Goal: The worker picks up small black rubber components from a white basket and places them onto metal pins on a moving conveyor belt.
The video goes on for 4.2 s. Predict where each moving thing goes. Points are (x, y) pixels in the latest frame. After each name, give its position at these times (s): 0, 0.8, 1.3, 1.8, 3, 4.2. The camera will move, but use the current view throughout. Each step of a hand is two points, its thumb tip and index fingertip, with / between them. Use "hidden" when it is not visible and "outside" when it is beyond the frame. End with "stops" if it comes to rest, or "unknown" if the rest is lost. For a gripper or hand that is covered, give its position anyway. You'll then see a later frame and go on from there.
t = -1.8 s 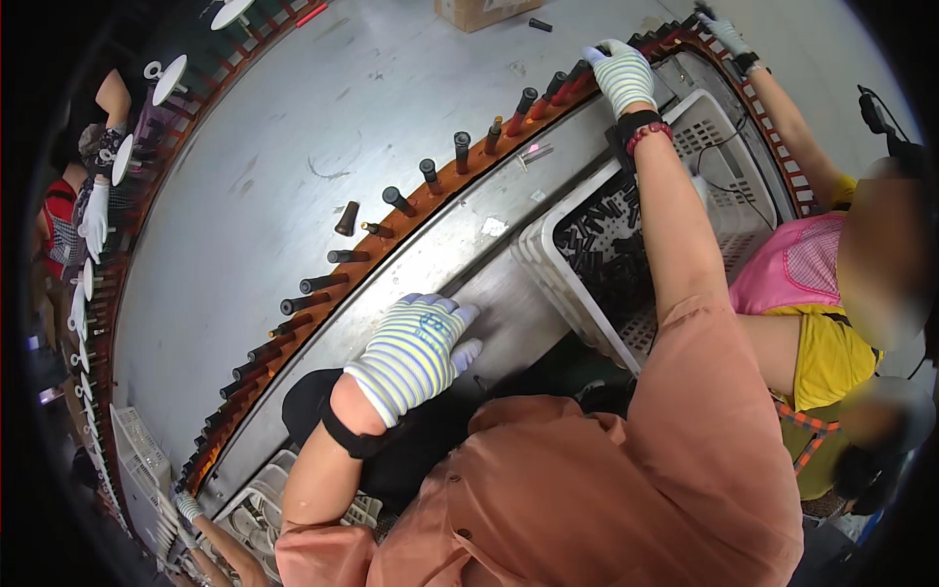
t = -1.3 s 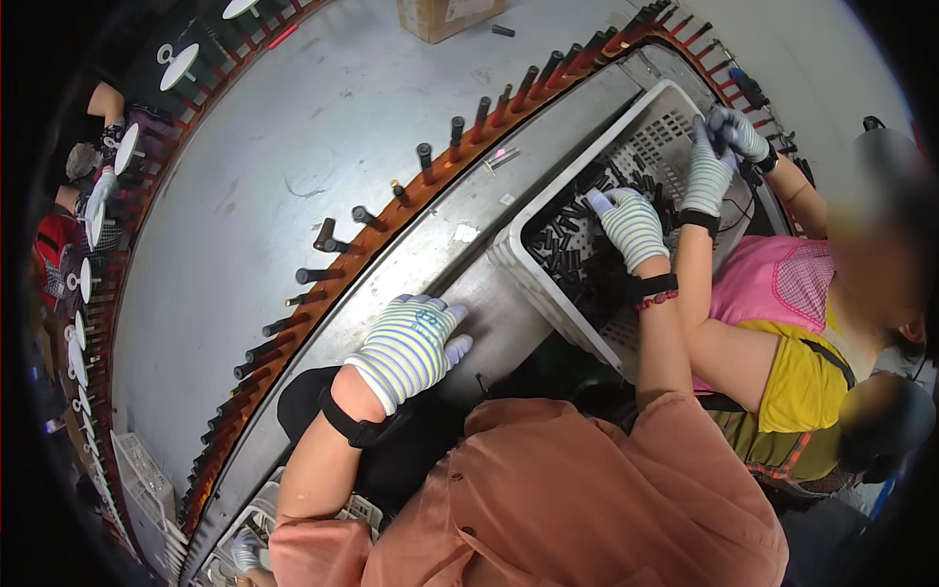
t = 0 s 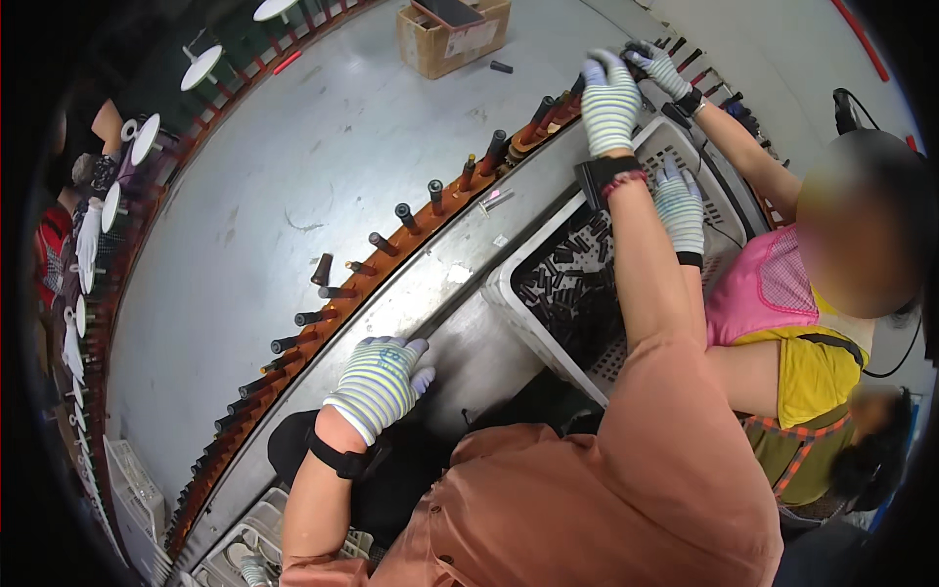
left hand: (427, 372)/(420, 346) (449, 381)/(442, 354) (423, 373)/(417, 347) (419, 367)/(412, 343) (417, 393)/(409, 371) (399, 413)/(392, 391)
right hand: (586, 67)/(586, 57) (601, 151)/(591, 138) (560, 133)/(559, 120) (571, 120)/(566, 102) (555, 132)/(558, 115) (525, 201)/(520, 181)

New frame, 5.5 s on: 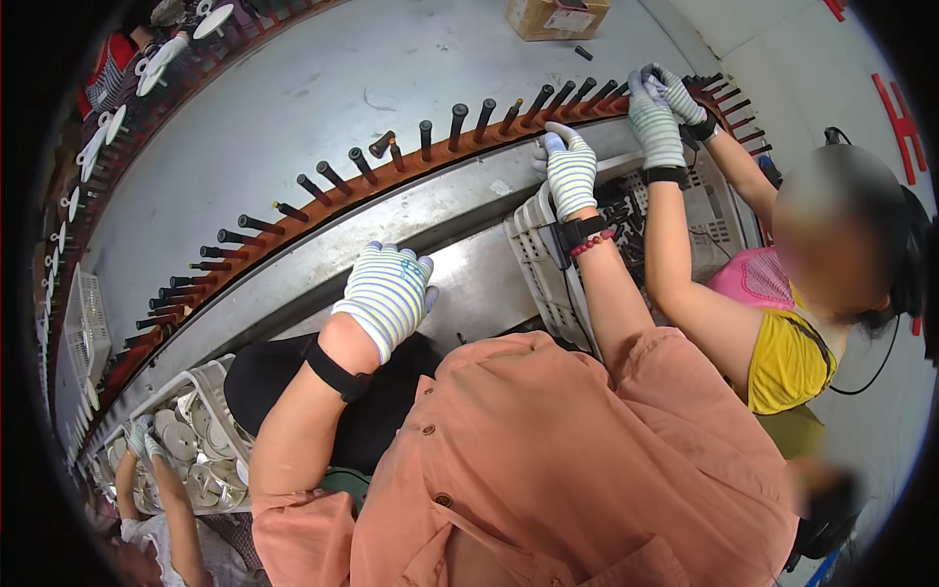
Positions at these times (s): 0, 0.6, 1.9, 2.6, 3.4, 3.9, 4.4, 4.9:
left hand: (427, 291)/(419, 271) (443, 286)/(433, 270) (447, 276)/(440, 258) (463, 265)/(458, 248) (444, 264)/(432, 250) (438, 270)/(429, 254) (440, 288)/(431, 274) (445, 282)/(436, 267)
right hand: (548, 134)/(545, 123) (563, 85)/(570, 78) (625, 74)/(625, 71) (613, 160)/(617, 160) (618, 74)/(623, 69) (570, 81)/(569, 75) (483, 111)/(484, 98) (592, 173)/(594, 159)

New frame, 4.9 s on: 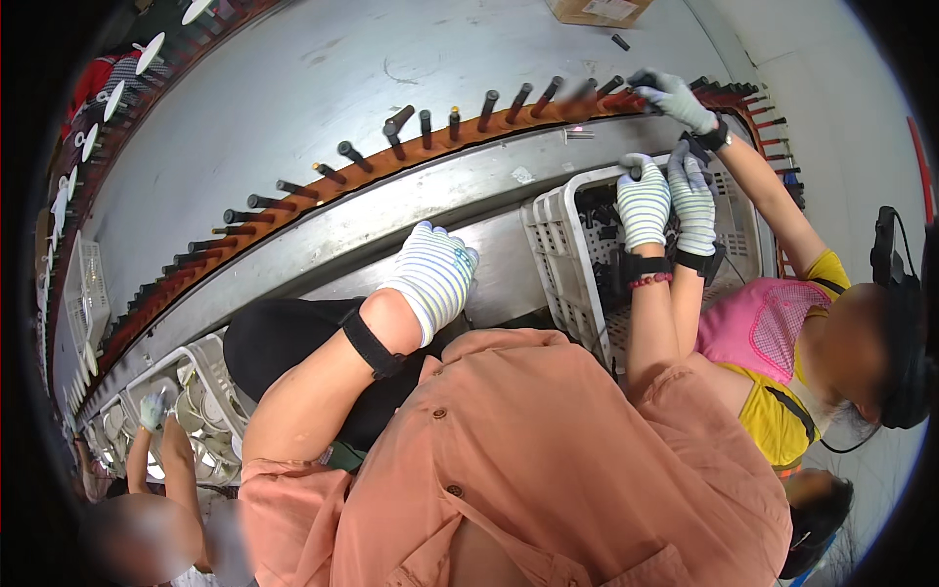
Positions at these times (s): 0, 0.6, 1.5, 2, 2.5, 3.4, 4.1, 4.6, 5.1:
small black rubber sleeve: hidden hidden hidden hidden (502, 162) (514, 231) hidden hidden hidden
left hand: (466, 284)/(457, 267) (463, 277)/(455, 261) (466, 260)/(458, 244) (478, 104)/(471, 91) (530, 173)/(512, 168) (529, 232)/(525, 235) (516, 102)/(496, 87) (411, 36)/(414, 63) (447, 197)/(450, 211)
right hand: (625, 175)/(627, 160) (533, 74)/(525, 67) (503, 121)/(502, 107) (556, 126)/(547, 121) (571, 53)/(575, 39) (633, 59)/(636, 52) (576, 54)/(562, 53) (503, 115)/(491, 120) (448, 162)/(423, 137)

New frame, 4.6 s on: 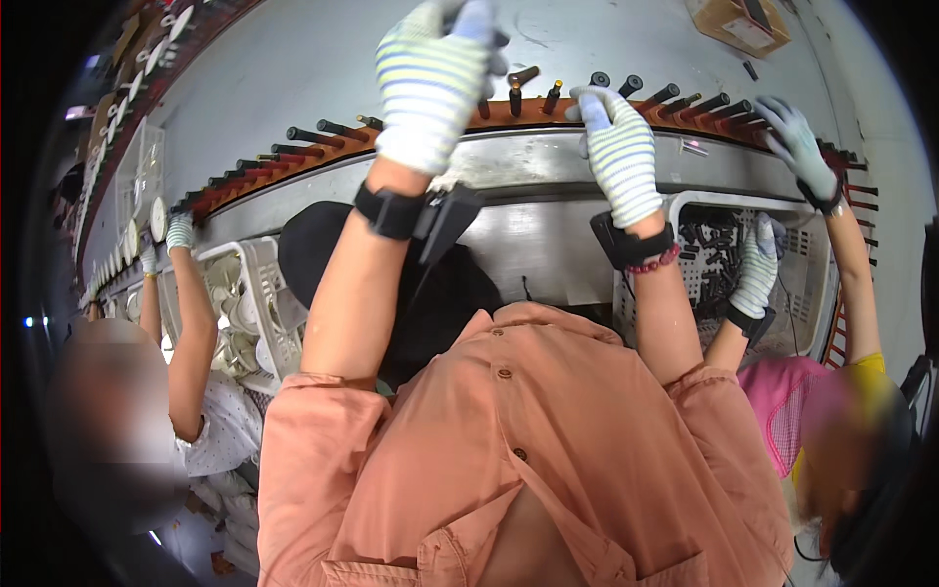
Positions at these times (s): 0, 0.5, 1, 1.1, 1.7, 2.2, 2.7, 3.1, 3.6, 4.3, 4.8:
small black rubber sleeve: hidden hidden (338, 112) (310, 90) (325, 123) hidden hidden hidden hidden hidden hidden
small black rubber sleeve: hidden hidden hidden hidden hidden hidden hidden (384, 106) (326, 116) (426, 154) (520, 140)
left hand: (496, 10)/(498, 35) (508, 168)/(510, 181) (377, 114)/(372, 122) (321, 105)/(320, 103) (332, 128)/(334, 120) (368, 191)/(374, 179) (435, 118)/(420, 89) (404, 96)/(408, 93) (343, 109)/(346, 104) (441, 160)/(444, 141) (536, 145)/(543, 140)
right hand: (583, 101)/(572, 102) (518, 134)/(498, 105) (360, 85)/(364, 52) (411, 46)/(423, 22) (454, 91)/(460, 74) (500, 105)/(514, 74) (447, 105)/(449, 83) (516, 123)/(523, 105) (483, 116)/(482, 108) (718, 143)/(727, 137) (653, 95)/(662, 71)

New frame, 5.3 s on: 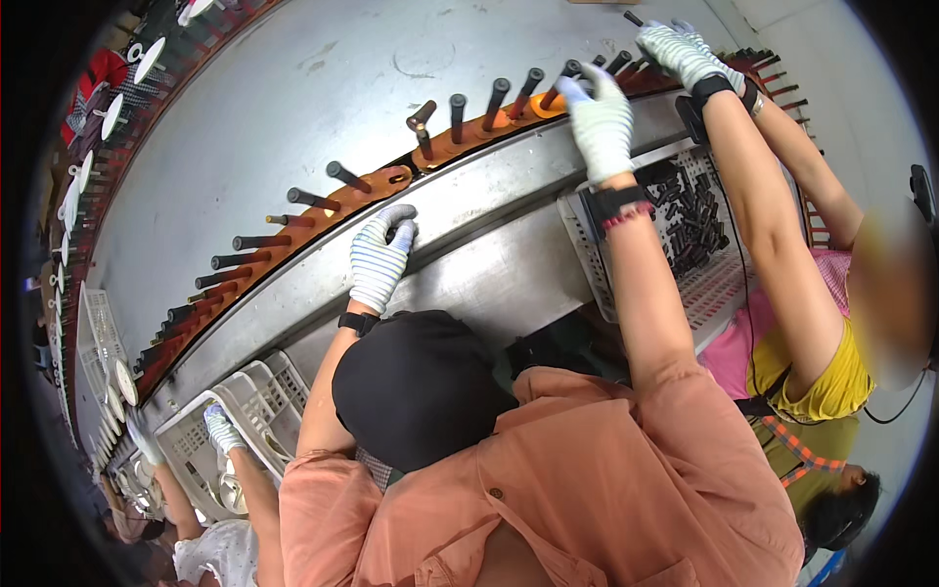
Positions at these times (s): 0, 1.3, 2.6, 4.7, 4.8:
small black rubber sleeve: (392, 232) (441, 153) (497, 94) hidden hidden
left hand: (409, 225)/(413, 214) (465, 173)/(476, 126) (514, 90)/(518, 73) (303, 547)/(303, 543) (290, 548)/(290, 544)
right hand: (563, 79)/(578, 68) (554, 77)/(557, 61) (547, 126)/(549, 100) (309, 562)/(299, 555) (280, 564)/(269, 559)

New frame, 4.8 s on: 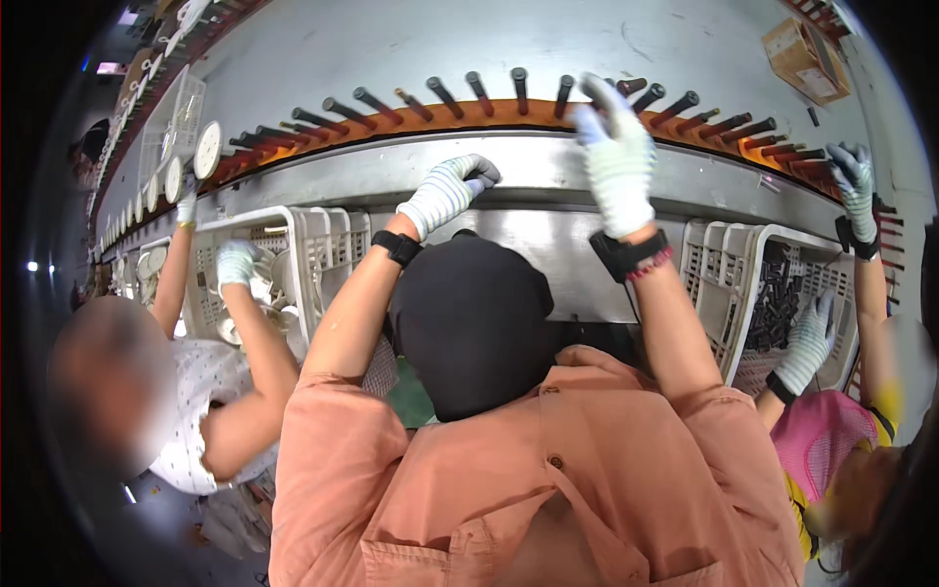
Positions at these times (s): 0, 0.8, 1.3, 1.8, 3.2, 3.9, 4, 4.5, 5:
small black rubber sleeve: hidden hidden hidden hidden (629, 21) (502, 41) (489, 38) (485, 31) (480, 24)
small black rubber sleeve: hidden hidden hidden hidden (685, 80) (620, 49) (617, 42) (502, 59) (580, 45)
left hand: (483, 185)/(494, 178) (618, 118)/(619, 121) (583, 102)/(586, 104) (571, 96)/(575, 99) (638, 34)/(633, 10) (513, 44)/(509, 39) (501, 41)/(497, 37) (465, 47)/(463, 31) (491, 30)/(491, 25)
right hand: (577, 110)/(582, 84) (731, 99)/(731, 95) (649, 63)/(658, 55) (626, 29)/(631, 27) (691, 61)/(685, 62) (603, 42)/(606, 42) (601, 35)/(604, 34) (488, 58)/(499, 46) (568, 40)/(565, 41)

